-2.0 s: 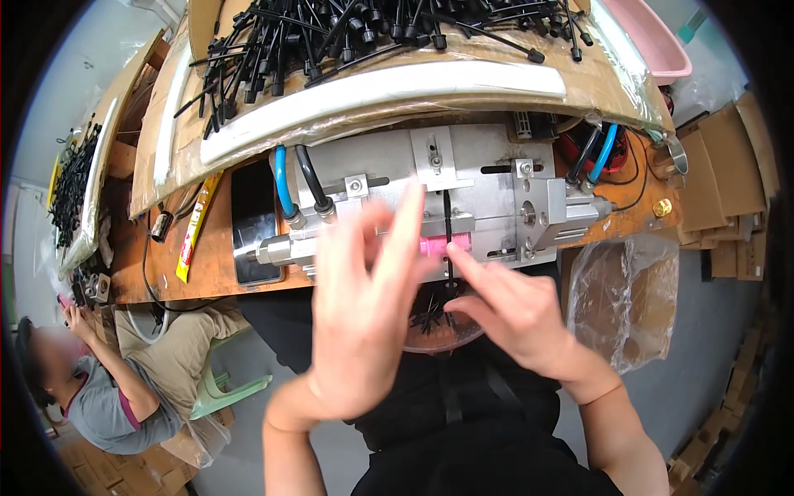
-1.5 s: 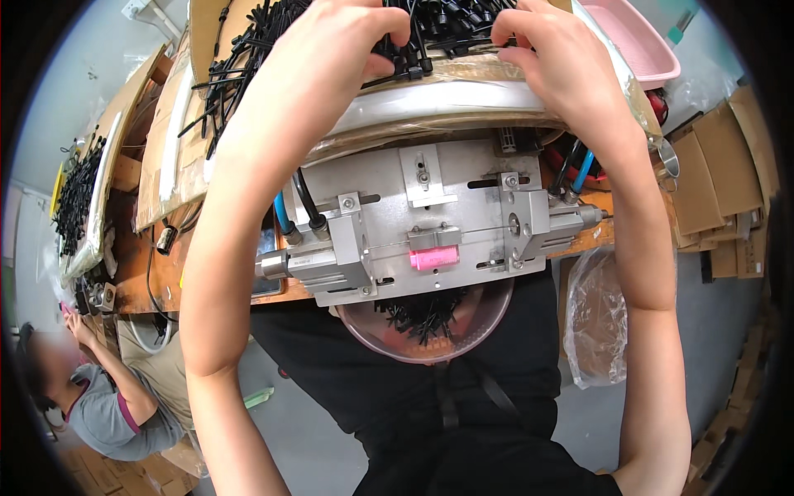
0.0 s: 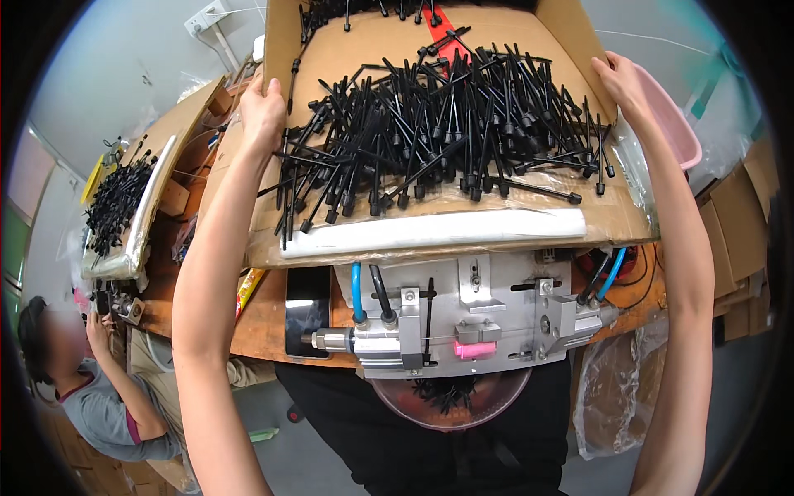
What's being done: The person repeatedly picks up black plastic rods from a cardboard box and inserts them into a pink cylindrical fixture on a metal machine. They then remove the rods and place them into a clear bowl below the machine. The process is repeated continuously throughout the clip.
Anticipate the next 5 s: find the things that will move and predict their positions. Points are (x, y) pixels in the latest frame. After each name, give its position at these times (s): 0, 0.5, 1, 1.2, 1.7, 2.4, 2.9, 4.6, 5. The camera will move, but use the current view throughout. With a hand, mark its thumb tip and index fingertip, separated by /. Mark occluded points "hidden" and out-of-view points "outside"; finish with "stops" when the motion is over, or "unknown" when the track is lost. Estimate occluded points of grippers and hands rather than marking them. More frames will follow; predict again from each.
cardboard box of black rods: (440, 118) (442, 130) (452, 135) stops
black plastic rod: (429, 320) (429, 320) (429, 320) (429, 320) (429, 320) (434, 338) hidden hidden hidden
black plastic rod: hidden hidden hidden hidden (423, 172) (453, 161) (427, 200) hidden hidden
black plastic rod: hidden hidden hidden hidden (549, 182) (549, 182) (520, 172) (476, 356) hidden
left hand: (273, 77)/(277, 76) (285, 62)/(284, 64) (447, 173)/(481, 114) (449, 153)/(460, 92) (366, 326)/(380, 306) (422, 153)/(421, 140) (373, 232)/(389, 216) (459, 211)/(479, 178) (419, 220)/(426, 199)
right hand: (590, 57)/(594, 59) (583, 51)/(587, 52) (495, 183)/(494, 173) (484, 155)/(485, 142) (454, 380)/(438, 357) (455, 397)/(453, 390) (548, 185)/(547, 169) (514, 333)/(519, 300) (568, 157)/(562, 152)

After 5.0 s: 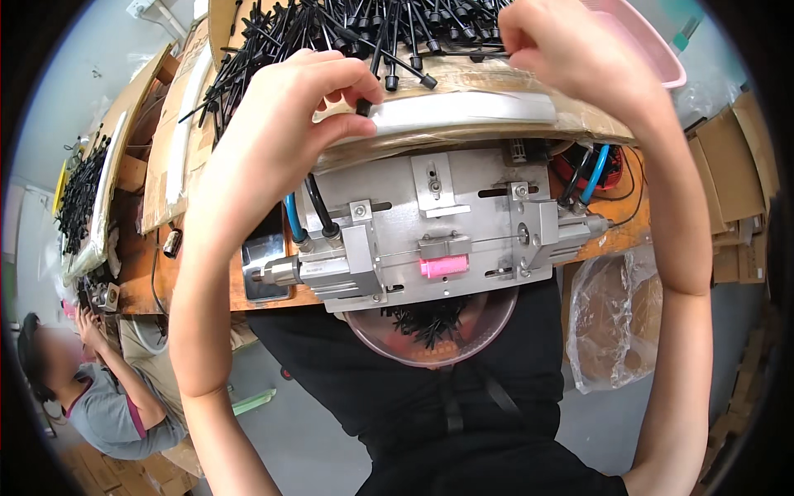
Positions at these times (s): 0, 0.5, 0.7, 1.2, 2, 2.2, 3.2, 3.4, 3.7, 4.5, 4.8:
black plastic rod: (375, 64) (445, 239) (451, 240) hidden hidden hidden hidden hidden hidden hidden hidden
black plastic rod: hidden hidden (689, 35) (514, 262) hidden hidden hidden hidden hidden hidden hidden
black plastic rod: hidden hidden hidden hidden hidden hidden (425, 228) (448, 240) (458, 239) hidden hidden
black plastic rod: hidden hidden hidden hidden hidden hidden hidden (664, 66) (681, 123) (454, 262) (442, 263)
left hand: (362, 116)/(366, 92) (441, 312)/(452, 254) (445, 313)/(456, 256) (465, 256)/(462, 174) (441, 319)/(457, 266) (441, 320)/(455, 264) (428, 303)/(440, 262) (441, 314)/(454, 264) (443, 316)/(455, 261) (393, 81)/(393, 70) (352, 134)/(378, 91)
right hand: (538, 47)/(530, 44) outside/(633, 0) (697, 58)/(670, 43) (499, 317)/(514, 276) (539, 259)/(555, 217) (545, 261)/(561, 219) (660, 24)/outside (712, 111)/(678, 71) (673, 214)/(672, 163) (480, 280)/(470, 237) (450, 20)/(435, 8)

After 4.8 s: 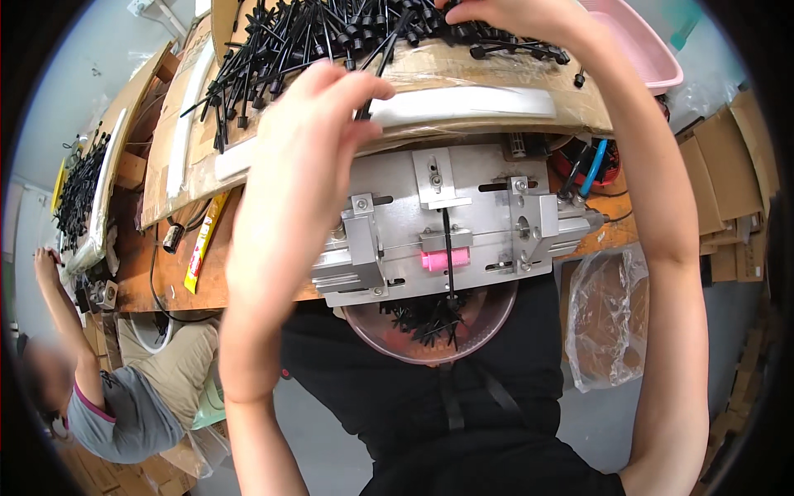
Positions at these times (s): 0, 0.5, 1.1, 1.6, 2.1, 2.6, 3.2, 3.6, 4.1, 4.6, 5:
black plastic rod: (380, 72) (456, 232) hidden hidden hidden hidden hidden hidden hidden hidden hidden
black plastic rod: hidden (387, 48) (402, 42) (423, 56) (463, 234) (458, 234) (449, 275) hidden hidden hidden hidden
black plastic rod: hidden hidden hidden hidden (644, 42) (649, 156) (457, 257) (451, 252) hidden hidden hidden
black plastic rod: hidden hidden hidden hidden (358, 56) (358, 56) (370, 76) (410, 186) (461, 233) hidden hidden
black plastic rod: hidden hidden hidden hidden (519, 77) (519, 77) (519, 77) (519, 77) (489, 174) (460, 253) (455, 263)
left hand: (360, 126)/(387, 84) (451, 303)/(461, 245) (387, 71)/(387, 53) (390, 95)/(418, 54) (448, 310)/(463, 256) (448, 308)/(459, 250) (377, 90)/(372, 64) (408, 300)/(426, 244) (449, 309)/(461, 253) (418, 53)/(415, 34) (417, 288)/(439, 220)

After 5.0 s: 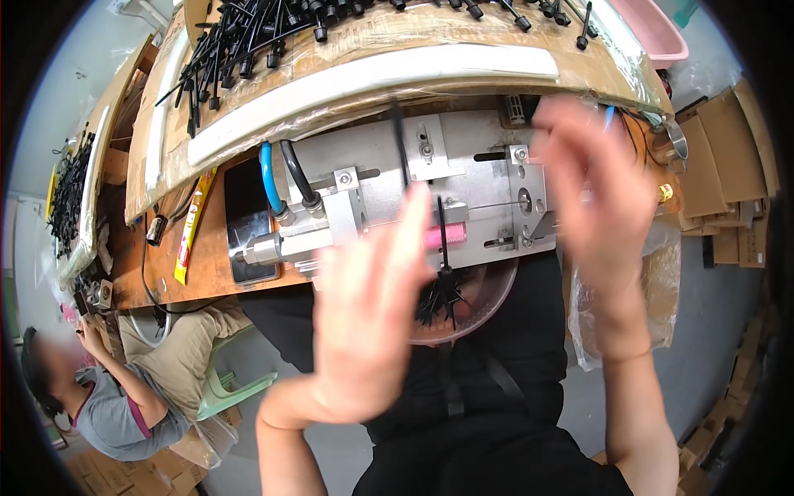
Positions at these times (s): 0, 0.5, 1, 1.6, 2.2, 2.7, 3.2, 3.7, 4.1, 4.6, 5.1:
black plastic rod: (402, 151) (445, 208) hidden hidden hidden hidden hidden hidden hidden hidden hidden
black plastic rod: hidden (572, 1) (454, 233) (454, 232) hidden hidden hidden hidden hidden hidden hidden
black plastic rod: hidden hidden hidden (378, 28) (445, 217) (446, 254) hidden hidden hidden hidden hidden
black plastic rod: hidden hidden hidden hidden (665, 1) (455, 229) (442, 241) hidden hidden hidden hidden
black plastic rod: hidden hidden hidden hidden hidden hidden hidden hidden outside (624, 2) (675, 50)
black plastic rod: hidden hidden hidden hidden hidden hidden hidden hidden hidden (351, 52) (447, 205)
left hand: (402, 270)/(421, 195) (436, 289)/(450, 228) outside (347, 81)/(371, 53) (439, 295)/(449, 237) (432, 313)/(427, 247) (361, 113)/(379, 50) (313, 6)/outside (435, 22)/(424, 13) (371, 127)/(354, 99) (446, 283)/(451, 228)
right hand: (522, 157)/(541, 114) outside (457, 289)/(456, 246) (648, 67)/(637, 44) (697, 29)/(667, 1) (454, 293)/(463, 243) (508, 175)/(508, 137) outside outside (637, 46)/(625, 3) (697, 133)/(685, 103)

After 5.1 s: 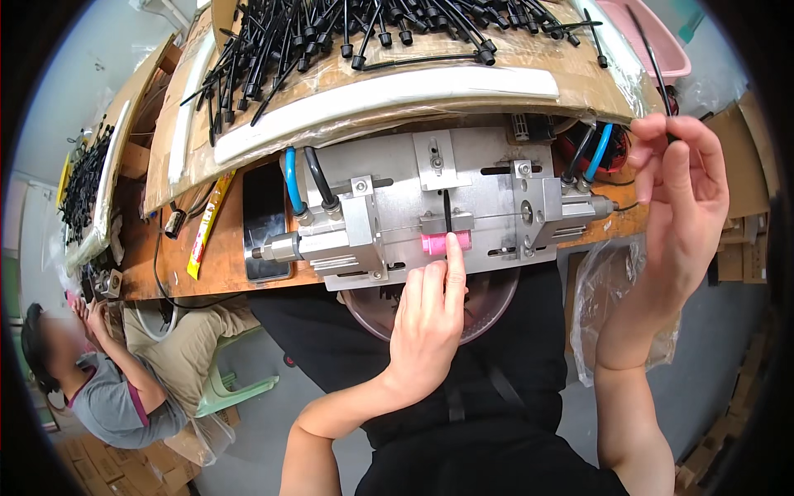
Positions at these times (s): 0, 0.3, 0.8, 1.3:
black plastic rod: (653, 64) (521, 239) (448, 235) hidden
black plastic rod: (370, 33) (370, 33) (340, 52) (447, 215)
left hand: (446, 288)/(451, 236) (436, 258)/(440, 191) (346, 70)/(352, 28) (454, 293)/(453, 237)
right hand: (674, 141)/(663, 113) (502, 285)/(523, 238) (448, 299)/(445, 244) (486, 39)/(476, 40)

